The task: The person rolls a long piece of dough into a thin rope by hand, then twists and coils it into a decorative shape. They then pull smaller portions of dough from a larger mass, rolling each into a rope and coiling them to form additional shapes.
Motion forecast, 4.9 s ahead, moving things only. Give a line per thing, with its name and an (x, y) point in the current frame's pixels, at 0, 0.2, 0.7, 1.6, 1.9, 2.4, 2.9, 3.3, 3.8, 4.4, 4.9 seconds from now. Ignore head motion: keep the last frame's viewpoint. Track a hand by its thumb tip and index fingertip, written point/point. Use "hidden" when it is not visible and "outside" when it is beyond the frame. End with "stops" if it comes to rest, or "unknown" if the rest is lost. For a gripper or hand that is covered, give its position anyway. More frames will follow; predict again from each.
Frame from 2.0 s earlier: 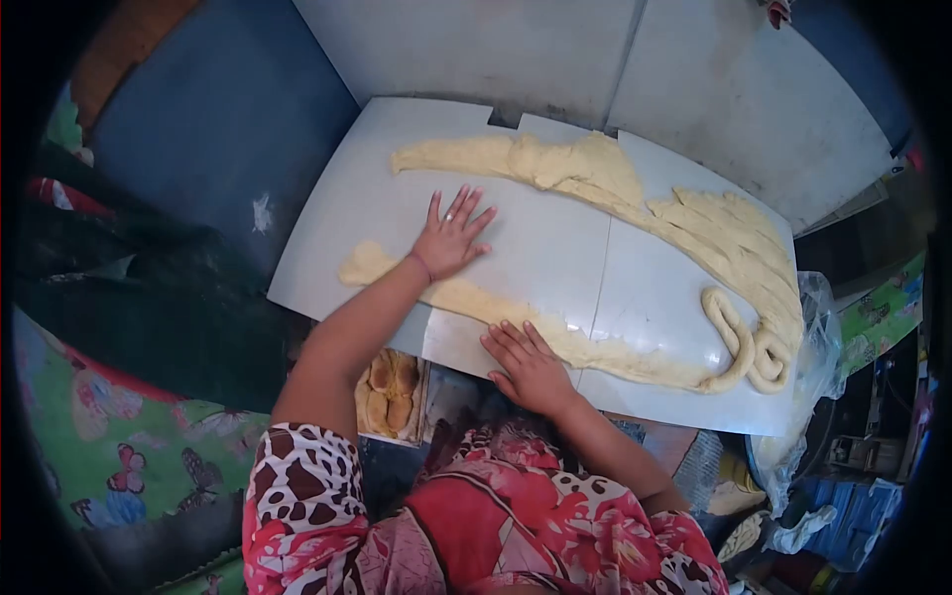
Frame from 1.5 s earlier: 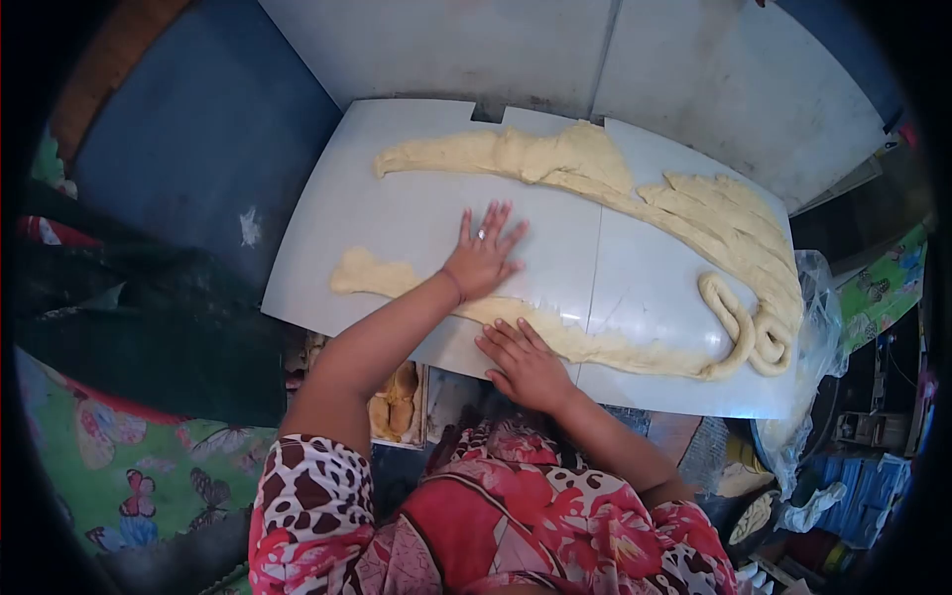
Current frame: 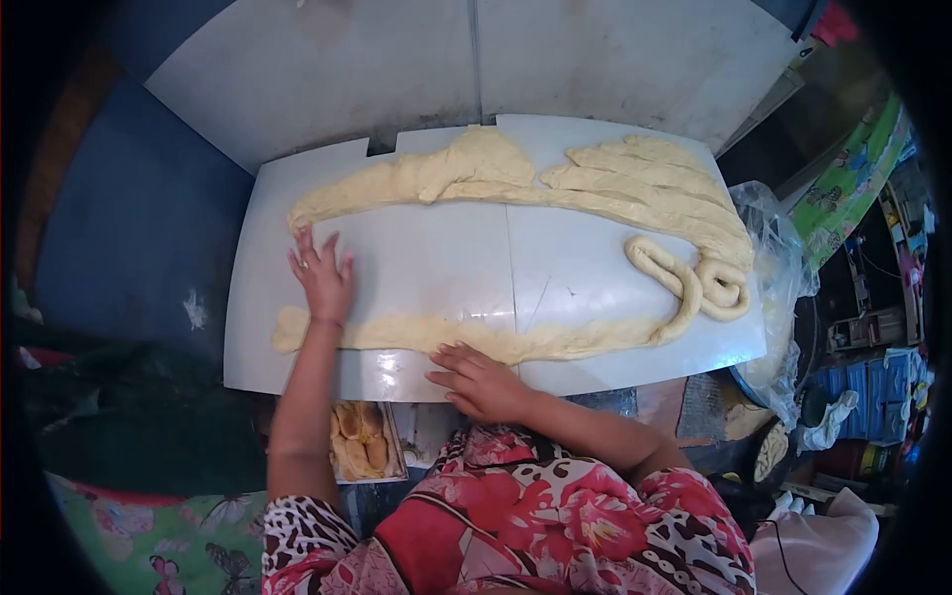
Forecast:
long dough rope: (550, 344) (554, 343) (602, 334) (643, 327) (633, 318) (623, 321) (603, 322) (597, 318) (584, 321) (633, 295) (627, 292)
left hand: (349, 251)/(336, 231) (494, 343)/(494, 325) (663, 349)/(667, 329) (639, 343)/(634, 330) (618, 327)/(617, 313) (609, 335)/(606, 320) (598, 346)/(588, 330) (585, 336)/(575, 327) (571, 339)/(564, 326) (568, 356)/(562, 335) (556, 359)/(551, 343)
right hand: (451, 395)/(429, 371) (571, 369)/(563, 347) (664, 348)/(659, 308) (661, 325)/(647, 308) (637, 296)/(624, 281) (624, 305)/(612, 287) (613, 319)/(596, 301) (592, 295)/(579, 274) (579, 311)/(563, 296) (593, 342)/(576, 328) (585, 344)/(571, 322)

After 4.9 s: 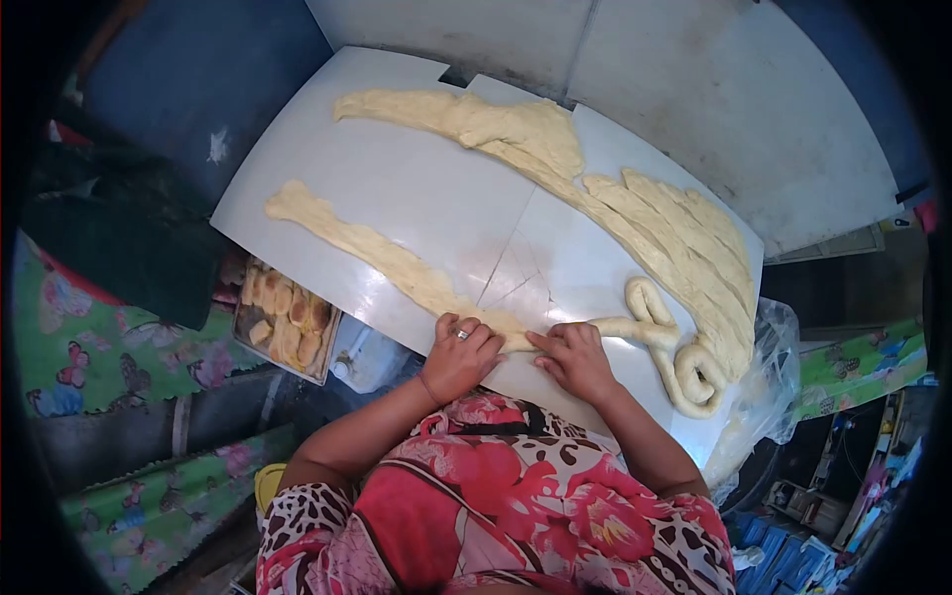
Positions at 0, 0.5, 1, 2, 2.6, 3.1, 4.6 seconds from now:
long dough rope: (602, 327) (593, 321) (590, 310) (565, 292) (548, 288) (555, 291) (499, 332)
left hand: (500, 350)/(503, 333) (488, 344)/(491, 325) (470, 331)/(469, 311) (435, 302)/(429, 287) (438, 308)/(436, 278) (445, 314)/(449, 294) (456, 348)/(464, 328)
right hand: (536, 353)/(534, 325) (522, 346)/(514, 321) (513, 320)/(514, 298) (492, 285)/(497, 269) (461, 301)/(467, 260) (484, 308)/(478, 275) (453, 269)/(438, 235)

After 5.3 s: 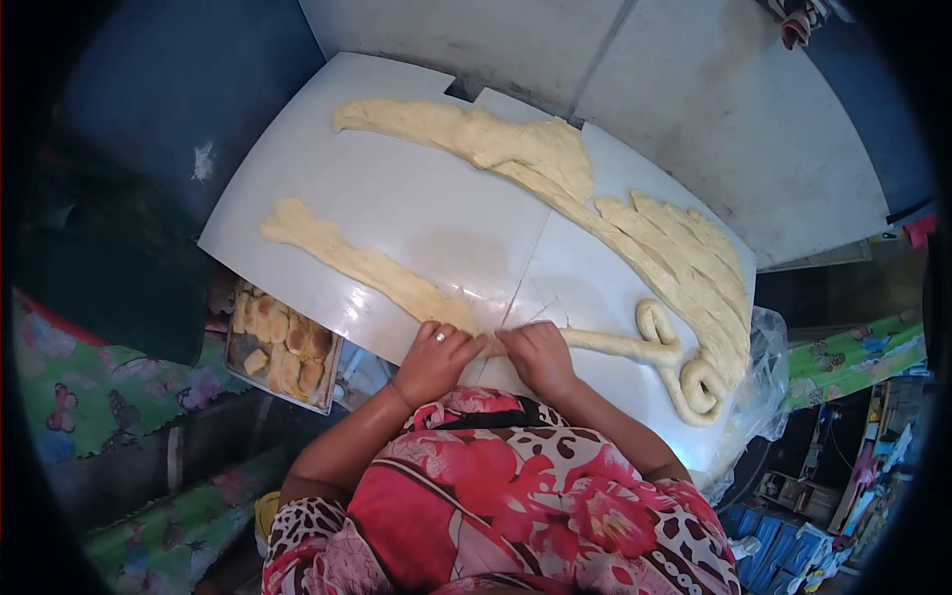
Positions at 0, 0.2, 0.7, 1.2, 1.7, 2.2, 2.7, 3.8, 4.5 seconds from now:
long dough rope: (583, 339) (573, 335) (565, 325) (556, 320) (557, 313) (554, 302) (542, 292) (517, 296) (498, 278)
left hand: (462, 363)/(479, 339) (467, 368)/(475, 339) (456, 341)/(451, 326) (447, 331)/(448, 311) (429, 314)/(434, 294) (417, 286)/(415, 271) (409, 271)/(405, 264) (388, 293)/(376, 286) (365, 260)/(359, 246)
right hand: (503, 352)/(506, 335) (494, 363)/(491, 333) (485, 330)/(474, 308) (467, 343)/(455, 313) (479, 309)/(461, 274) (463, 284)/(447, 251) (455, 252)/(447, 224) (426, 286)/(420, 252) (412, 238)/(410, 204)

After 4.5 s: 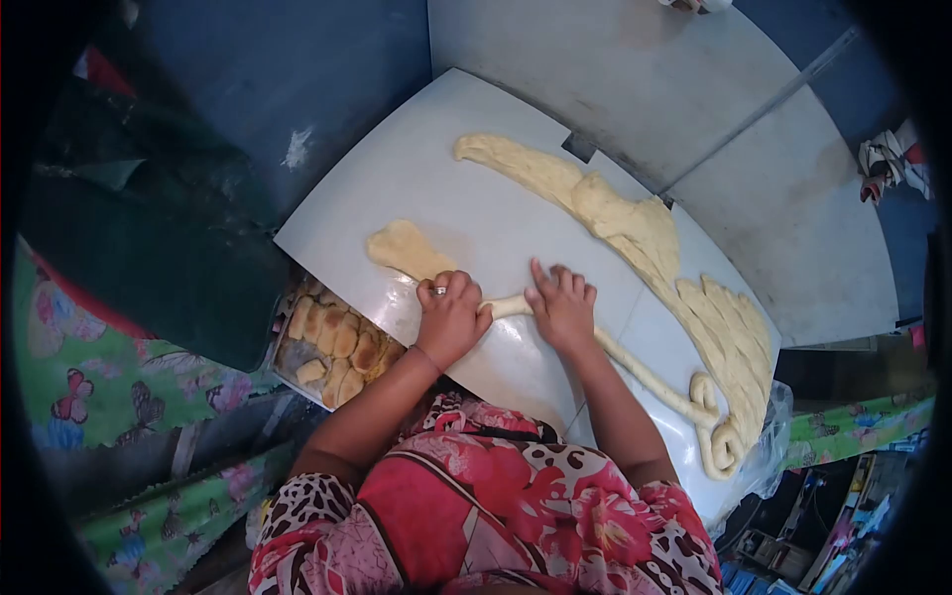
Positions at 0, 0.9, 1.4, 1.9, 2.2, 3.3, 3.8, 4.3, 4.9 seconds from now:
long dough rope: (610, 347) (598, 350) (620, 310) (595, 267) (599, 270) (600, 271) (599, 269) (604, 273) (608, 277)
left hand: (486, 305)/(481, 291) (481, 319)/(469, 308) (483, 322)/(476, 306) (472, 328)/(460, 317) (465, 301)/(464, 285) (437, 299)/(437, 282) (423, 279)/(420, 267) (417, 305)/(423, 292) (446, 335)/(441, 319)
right hand: (530, 292)/(534, 259) (626, 396)/(651, 354) (642, 324)/(660, 311) (496, 314)/(498, 298) (485, 292)/(488, 272) (467, 300)/(467, 281) (456, 274)/(453, 244) (479, 298)/(475, 281) (470, 333)/(477, 300)

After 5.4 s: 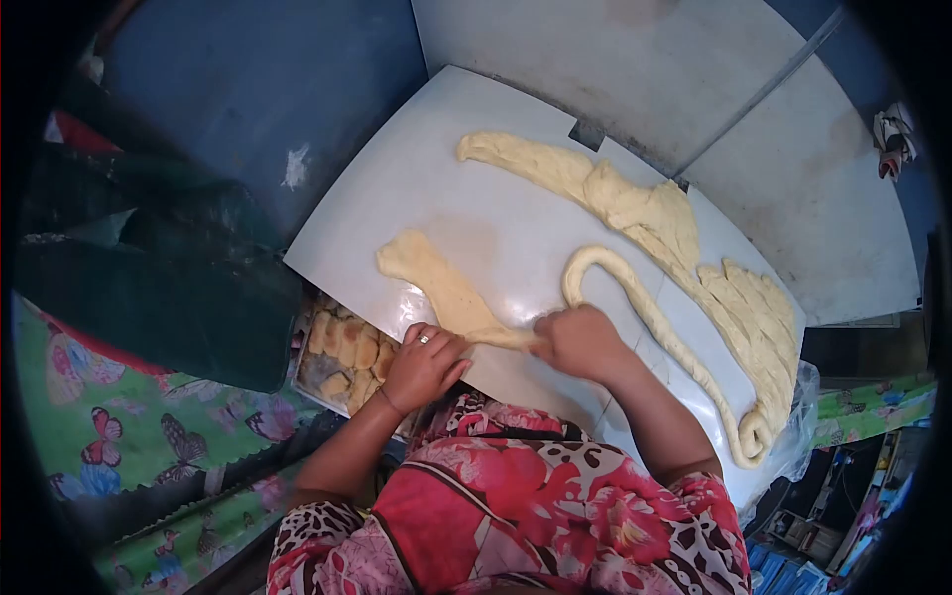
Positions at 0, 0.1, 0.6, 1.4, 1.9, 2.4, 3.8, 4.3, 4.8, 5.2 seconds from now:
long dough rope: (625, 275) (631, 281) (617, 275) (617, 271) (615, 266) (615, 264) (604, 251) (605, 251) stops
left hand: (466, 371)/(465, 340) (478, 364)/(473, 334) (488, 357)/(487, 336) (491, 340)/(487, 320) (473, 324)/(470, 306) (456, 305)/(453, 290) (430, 267)/(420, 249) (404, 244)/(392, 237) (399, 281)/(391, 268) (388, 267)/(384, 249)
right hand: (528, 354)/(534, 312) (499, 282)/(507, 237) (456, 276)/(455, 233) (513, 337)/(502, 316) (496, 320)/(487, 297) (491, 295)/(480, 272) (449, 270)/(433, 242) (444, 228)/(445, 212) (442, 282)/(433, 258) (433, 268)/(421, 244)

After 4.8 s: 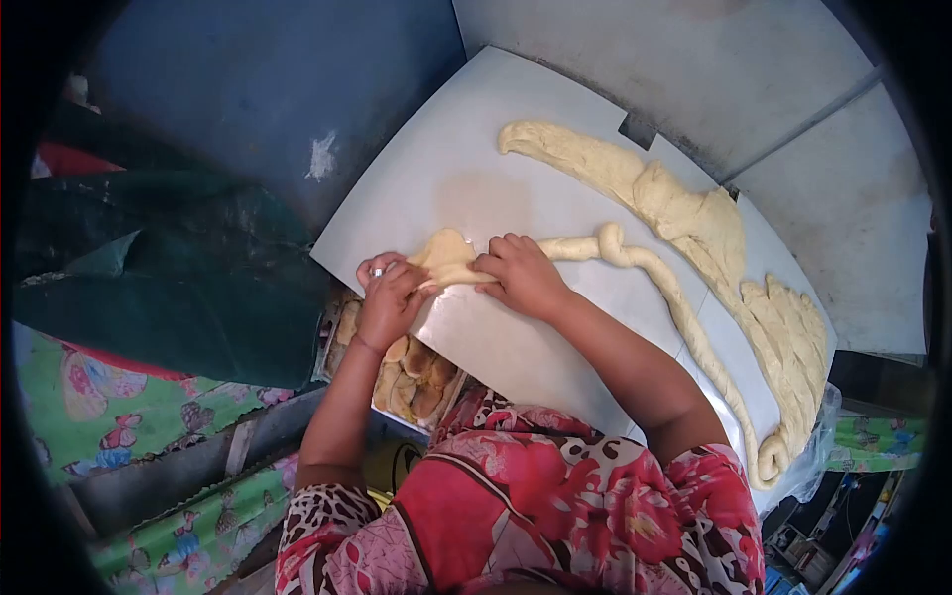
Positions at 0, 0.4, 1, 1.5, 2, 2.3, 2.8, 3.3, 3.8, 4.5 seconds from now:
long dough rope: (657, 271) (659, 270) (665, 275) (668, 279) (699, 328) (692, 395) (730, 367) (733, 405) (719, 442) (706, 393)
left hand: (433, 284)/(425, 269) (421, 268)/(418, 249) (446, 238)/(434, 209) (464, 316)/(472, 282) (510, 302)/(493, 254) (534, 296)/(532, 255) (667, 281)/(661, 235) (669, 413)/(671, 382) (622, 300)/(627, 267) (684, 419)/(694, 378)
right hand: (479, 288)/(470, 261) (470, 271)/(458, 245) (459, 266)/(446, 222) (504, 344)/(493, 296) (723, 352)/(721, 344) (802, 405)/(826, 398) (700, 291)/(729, 271) (761, 430)/(776, 418) (735, 490)/(751, 454) (718, 428)/(740, 401)

